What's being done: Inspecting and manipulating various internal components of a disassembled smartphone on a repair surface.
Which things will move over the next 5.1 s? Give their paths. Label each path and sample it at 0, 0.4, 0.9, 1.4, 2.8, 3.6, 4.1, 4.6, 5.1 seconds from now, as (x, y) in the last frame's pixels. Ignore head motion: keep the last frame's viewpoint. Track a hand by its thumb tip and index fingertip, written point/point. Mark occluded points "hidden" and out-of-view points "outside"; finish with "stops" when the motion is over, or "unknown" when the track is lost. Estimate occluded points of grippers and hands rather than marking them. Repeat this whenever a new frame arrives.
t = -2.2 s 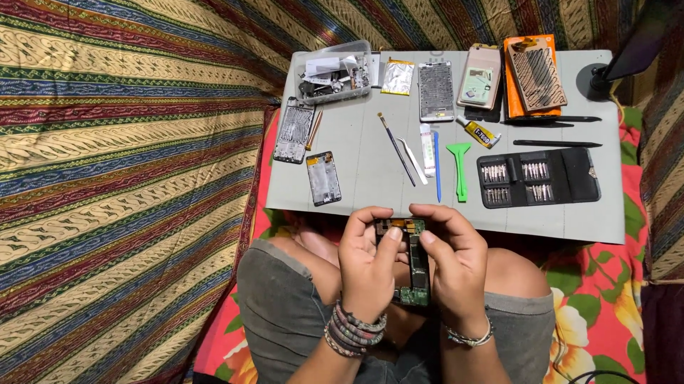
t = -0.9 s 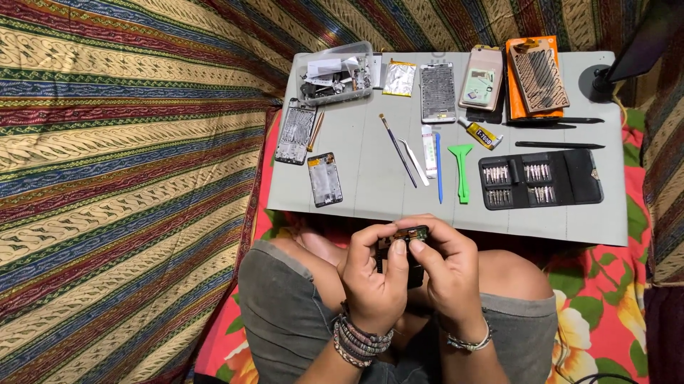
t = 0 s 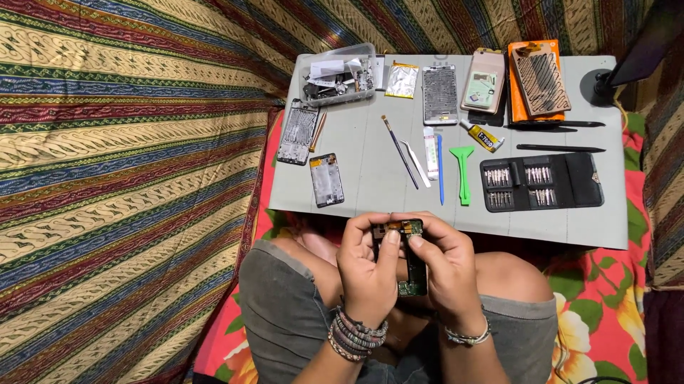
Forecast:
black phone frame with green circuit board: (403, 257) (405, 251) (404, 252) (403, 252) (398, 253) (402, 251) (359, 229) (389, 237) (393, 231)
left hand: (396, 237)/(387, 218) (400, 244)/(393, 225) (396, 241)/(391, 224) (397, 243)/(392, 226) (390, 241)/(386, 224) (394, 241)/(390, 221) (338, 209)/(325, 196) (361, 217)/(369, 223) (367, 215)/(377, 218)
right hand: (415, 243)/(398, 221) (417, 245)/(401, 226) (413, 245)/(396, 227) (411, 243)/(395, 229) (404, 238)/(392, 230) (411, 234)/(395, 229) (396, 251)/(385, 242) (418, 234)/(416, 244) (416, 227)/(408, 240)

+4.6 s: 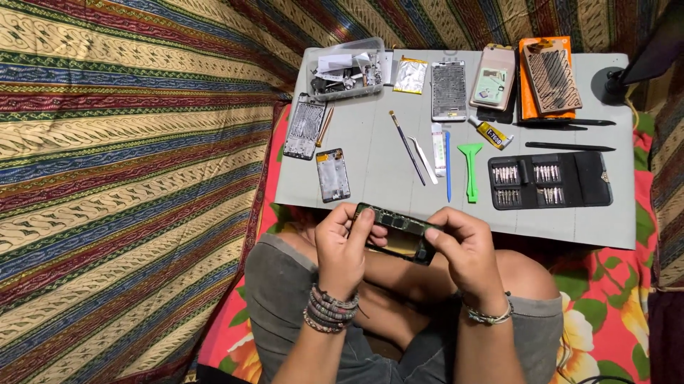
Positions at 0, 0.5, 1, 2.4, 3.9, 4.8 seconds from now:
black phone frame with green circuit board: (395, 233) (399, 226) (389, 212) (300, 162) (350, 190) (367, 183)
silver display panel with orange flex cable: (333, 175) (333, 175) (333, 175) (318, 171) (387, 181) (381, 189)
left hand: (369, 212)/(375, 218) (374, 209)/(383, 213) (373, 207)/(379, 208) (302, 167)/(293, 154) (346, 200)/(344, 175) (364, 191)/(365, 186)
right hand: (426, 230)/(422, 240) (423, 222)/(414, 236) (417, 203)/(408, 206) (348, 203)/(364, 176) (423, 190)/(419, 191) (420, 189)/(418, 177)

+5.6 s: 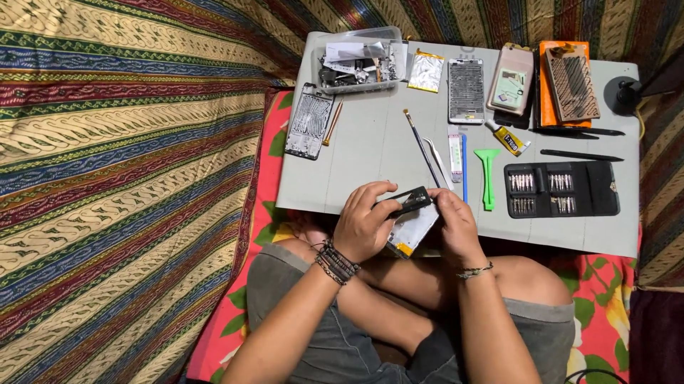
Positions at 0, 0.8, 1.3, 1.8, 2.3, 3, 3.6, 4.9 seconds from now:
black phone frame with green circuit board: (402, 204) (416, 218) (416, 212) (424, 175) (419, 186) (418, 216) (398, 259) (388, 196)
silver display panel with orange flex cable: (413, 228) (411, 235) (405, 208) (389, 176) (385, 186) (383, 222) (363, 266) (363, 191)
left hand: (393, 211)/(399, 206) (388, 222)/(388, 196) (397, 221)/(402, 204) (376, 190)/(381, 171) (372, 209)/(376, 185) (401, 235)/(390, 205) (390, 262)/(385, 231) (390, 191)/(389, 182)
right hand: (446, 194)/(426, 196) (447, 202)/(430, 209) (452, 192)/(438, 195) (437, 209)/(433, 196) (428, 219)/(433, 195) (436, 240)/(433, 212) (422, 281)/(415, 238) (340, 330)/(378, 299)

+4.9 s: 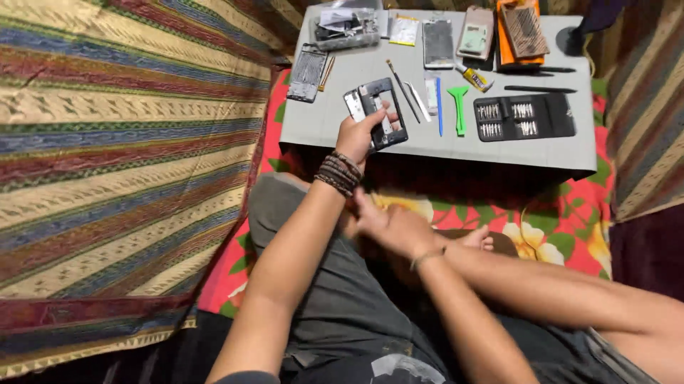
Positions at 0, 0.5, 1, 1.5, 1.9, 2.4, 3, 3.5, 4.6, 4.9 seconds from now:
black phone frame with green circuit board: (383, 113) (380, 102) (369, 98) (371, 100) (415, 94) (380, 91) (361, 93) stops
silver display panel with orange flex cable: (361, 112) (363, 104) (355, 110) (364, 112) (356, 119) (348, 108) (376, 113) (412, 125) (407, 121) (406, 117)
green plastic scraper: (460, 109) (460, 109) (460, 109) (460, 109) (460, 109) (460, 109) (460, 109) (464, 110) (454, 115) (426, 134)
left hand: (384, 108)/(383, 106) (372, 97)/(383, 93) (360, 97)/(372, 92) (377, 81)/(380, 101) (355, 108)/(354, 102) (344, 98)/(341, 94) (374, 110)/(357, 80) (410, 122)/(411, 96) (421, 140)/(414, 102) (413, 136)/(399, 95)
right hand: (343, 226)/(379, 218) (360, 249)/(352, 188) (378, 180)/(377, 179) (371, 129)/(379, 109) (436, 110)/(413, 111) (379, 115)/(388, 107) (422, 115)/(434, 95) (461, 121)/(471, 103) (463, 116)/(458, 110) (425, 134)/(425, 120)

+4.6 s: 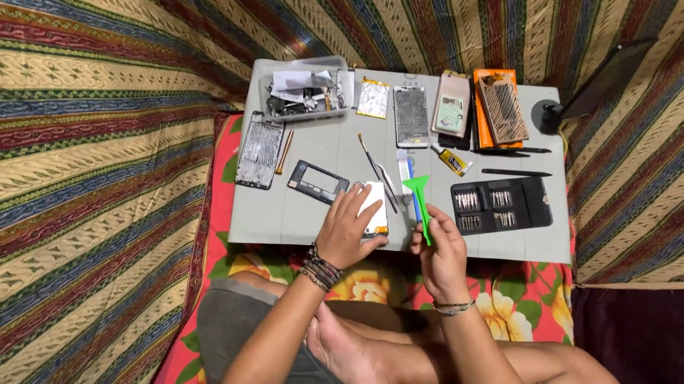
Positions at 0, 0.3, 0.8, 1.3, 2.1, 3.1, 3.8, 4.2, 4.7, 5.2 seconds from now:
green plastic scraper: (422, 207) (394, 230) (379, 223) (373, 219) (377, 219) (383, 222) (379, 230) (402, 222) (385, 233) (401, 228)
left hand: (389, 240)/(381, 200) (379, 235)/(363, 187) (371, 235)/(358, 190) (364, 232)/(357, 189) (369, 235)/(356, 188) (372, 233)/(354, 187) (367, 232)/(355, 186) (374, 231)/(354, 186) stops
right hand: (434, 221)/(427, 208) (393, 238)/(393, 225) (377, 235)/(378, 221) (376, 239)/(374, 218) (385, 240)/(379, 217) (384, 240)/(382, 217) (382, 243)/(376, 223) (402, 235)/(395, 215) (382, 246)/(378, 227) (398, 240)/(395, 221)

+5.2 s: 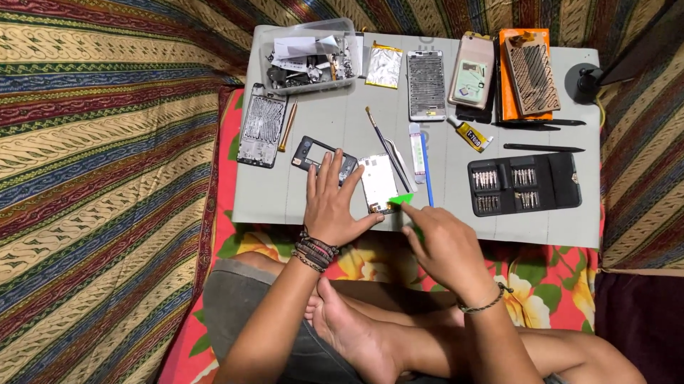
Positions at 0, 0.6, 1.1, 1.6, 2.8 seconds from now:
green plastic scraper: (411, 215) (392, 208) (392, 200) (390, 200) (391, 186)
right hand: (408, 229)/(406, 207) (393, 227)/(389, 203) (391, 226)/(387, 197) (396, 220)/(390, 190) (403, 209)/(393, 179)

